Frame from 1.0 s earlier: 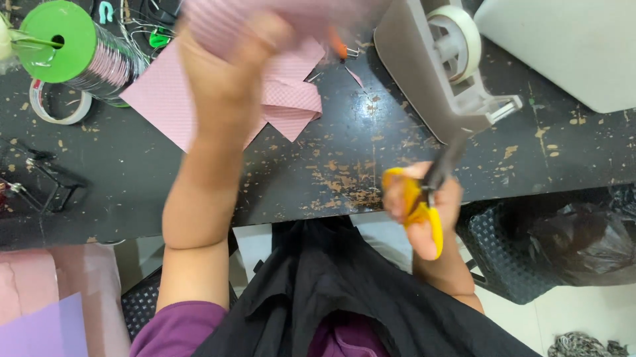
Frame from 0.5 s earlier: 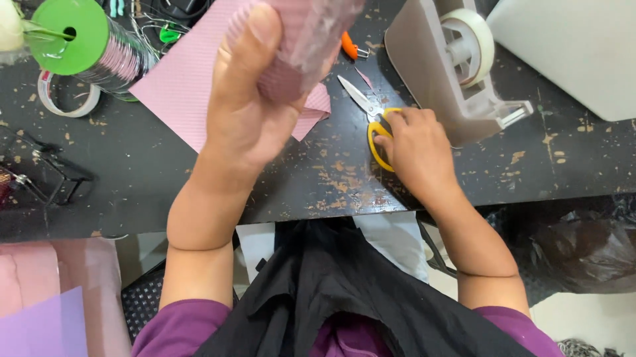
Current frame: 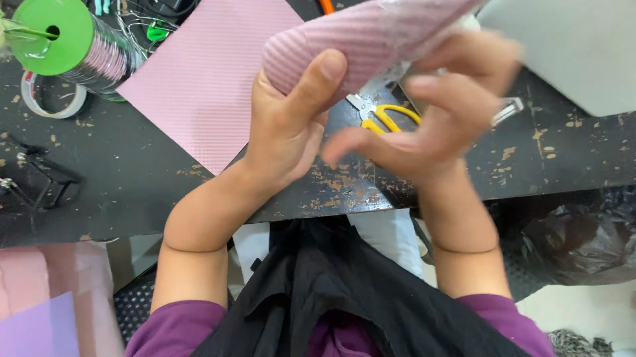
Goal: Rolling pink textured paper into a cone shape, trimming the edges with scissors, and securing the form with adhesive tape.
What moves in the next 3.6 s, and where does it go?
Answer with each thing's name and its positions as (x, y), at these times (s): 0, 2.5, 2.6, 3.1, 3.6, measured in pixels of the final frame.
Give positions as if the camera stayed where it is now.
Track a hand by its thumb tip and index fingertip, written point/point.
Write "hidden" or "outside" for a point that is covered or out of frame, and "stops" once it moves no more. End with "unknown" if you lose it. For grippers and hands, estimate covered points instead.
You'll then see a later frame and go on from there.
pink textured paper cone: (363, 42) (253, 58) (286, 66) (388, 58) (385, 65)
left hand: (339, 60)/(351, 37) (232, 48)/(241, 48) (268, 49)/(266, 33) (366, 74)/(373, 52) (379, 85)/(379, 69)
right hand: (339, 141)/(413, 85) (509, 174)/(522, 169) (503, 168)/(515, 163) (409, 74)/(402, 72) (418, 95)/(412, 95)

